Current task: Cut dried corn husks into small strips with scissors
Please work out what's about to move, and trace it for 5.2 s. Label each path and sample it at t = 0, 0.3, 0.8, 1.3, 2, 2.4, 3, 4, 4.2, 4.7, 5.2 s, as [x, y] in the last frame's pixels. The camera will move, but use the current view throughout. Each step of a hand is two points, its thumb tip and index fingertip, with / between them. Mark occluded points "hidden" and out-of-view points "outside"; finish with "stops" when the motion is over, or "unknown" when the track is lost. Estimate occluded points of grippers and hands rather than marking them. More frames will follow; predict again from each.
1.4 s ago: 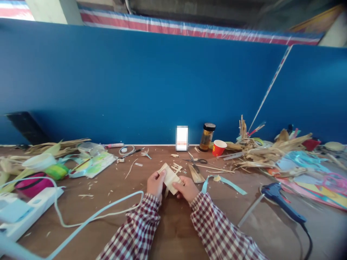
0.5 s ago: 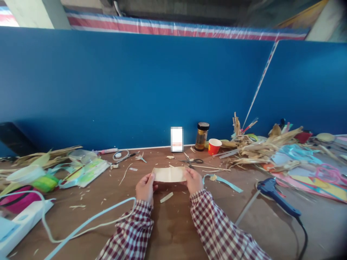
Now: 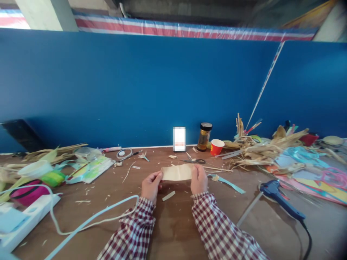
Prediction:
pale dried corn husk piece: [177, 173] [178, 172] [174, 173] [174, 176] [172, 176] [174, 175] [169, 176] [174, 173] [172, 173] [165, 175] [164, 172]
left hand: [163, 173]/[162, 172] [163, 172]/[163, 172] [159, 171]/[159, 172] [161, 174]/[161, 172] [157, 170]/[158, 172] [158, 171]/[159, 172] [153, 171]/[155, 170] [164, 173]/[164, 175] [167, 175]/[167, 173] [161, 173]/[155, 164] [164, 174]/[156, 161]
right hand: [195, 167]/[192, 167] [195, 166]/[192, 167] [192, 168]/[189, 167] [190, 170]/[188, 169] [189, 169]/[186, 170] [192, 169]/[188, 167] [183, 173]/[183, 169] [181, 173]/[183, 170] [179, 174]/[182, 171] [174, 180]/[175, 174] [174, 178]/[174, 176]

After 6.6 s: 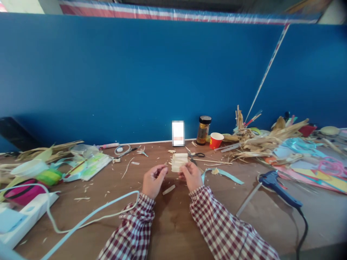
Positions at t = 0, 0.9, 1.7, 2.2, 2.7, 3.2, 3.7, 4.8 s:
pale dried corn husk piece: [179, 162] [172, 166] stops
left hand: [166, 169]/[166, 166] [171, 174]/[170, 172] [172, 174]/[169, 174] [172, 174]/[168, 174] [169, 172]/[165, 166] [174, 177]/[168, 165] [173, 174]/[169, 166] [171, 175]/[165, 166]
right hand: [182, 165]/[184, 165] [174, 173]/[175, 173] [175, 172]/[177, 172] [174, 172]/[177, 172] [177, 170]/[182, 167] [177, 171]/[182, 167] [177, 170]/[182, 167] [176, 171]/[179, 165]

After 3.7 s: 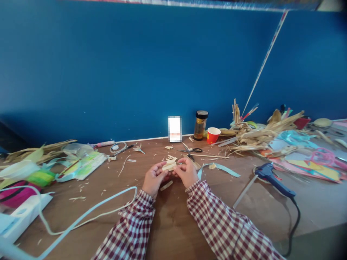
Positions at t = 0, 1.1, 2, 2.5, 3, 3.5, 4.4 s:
pale dried corn husk piece: [169, 165] [168, 163] [164, 165] [166, 167] [164, 167] [167, 171] [146, 161]
left hand: [170, 170]/[166, 163] [168, 171]/[162, 163] [170, 171]/[168, 170] [168, 173]/[168, 170] [170, 173]/[169, 171] [169, 176]/[168, 172] [155, 162]/[155, 162]
right hand: [174, 166]/[180, 163] [173, 167]/[176, 161] [170, 170]/[175, 158] [174, 164]/[176, 159] [173, 167]/[176, 160] [177, 164]/[177, 159] [190, 145]/[189, 146]

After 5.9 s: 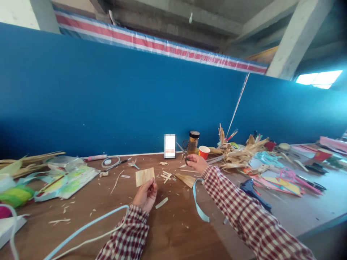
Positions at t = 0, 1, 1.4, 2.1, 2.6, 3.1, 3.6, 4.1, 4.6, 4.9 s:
black-handled scissors: [185, 155] [185, 183] [166, 190] [168, 200] stops
right hand: [187, 162]/[185, 158] [186, 186]/[185, 183] [171, 195]/[169, 193] [165, 202]/[161, 195] [169, 201]/[161, 204] [170, 201]/[161, 204] stops

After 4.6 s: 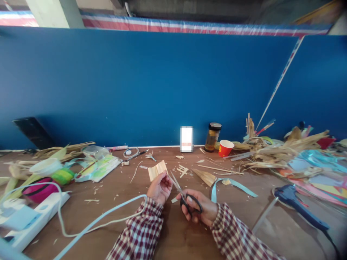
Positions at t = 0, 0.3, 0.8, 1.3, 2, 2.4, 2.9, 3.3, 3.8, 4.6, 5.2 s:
pale dried corn husk piece: [157, 170] [157, 170] [158, 171] [158, 171] [156, 171] [159, 171] [163, 171] [166, 172] [181, 180] [169, 172] [182, 176]
black-handled scissors: [182, 195] [183, 194] [183, 194] [183, 192] [189, 187] [194, 179] [195, 183] [194, 185] [197, 186] [202, 188] [202, 188]
left hand: [165, 172]/[164, 173] [166, 172]/[165, 172] [167, 172]/[166, 174] [166, 172]/[166, 172] [165, 172]/[164, 172] [167, 173]/[166, 173] [169, 174]/[169, 175] [172, 175]/[172, 176] [187, 183]/[185, 189] [173, 176]/[171, 177] [184, 184]/[183, 181]
right hand: [187, 197]/[179, 198] [187, 197]/[179, 198] [187, 197]/[179, 198] [187, 194]/[179, 196] [188, 190]/[183, 189] [196, 190]/[197, 183] [198, 190]/[193, 184] [194, 186]/[194, 187] [187, 186]/[190, 185] [193, 178]/[192, 183] [190, 188]/[188, 176]

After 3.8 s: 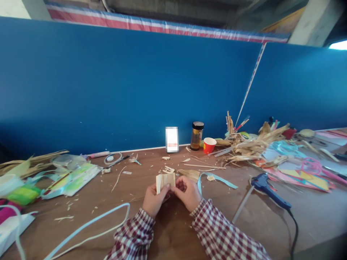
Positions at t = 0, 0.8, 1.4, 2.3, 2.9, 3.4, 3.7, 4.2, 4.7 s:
pale dried corn husk piece: [165, 182] [153, 176] [166, 178] [174, 174] [172, 175] stops
left hand: [171, 184]/[170, 190] [158, 178]/[156, 180] [168, 186]/[168, 183] [170, 185]/[169, 180] [171, 185]/[170, 184] [171, 184]/[169, 185] [171, 184]/[169, 185] [171, 183]/[164, 176] [172, 184]/[165, 174]
right hand: [172, 187]/[175, 186] [178, 178]/[177, 184] [175, 189]/[173, 177] [178, 181]/[176, 182] [176, 182]/[176, 182] [175, 182]/[176, 182] [175, 182]/[177, 183] [177, 182]/[181, 177] [179, 181]/[183, 177]

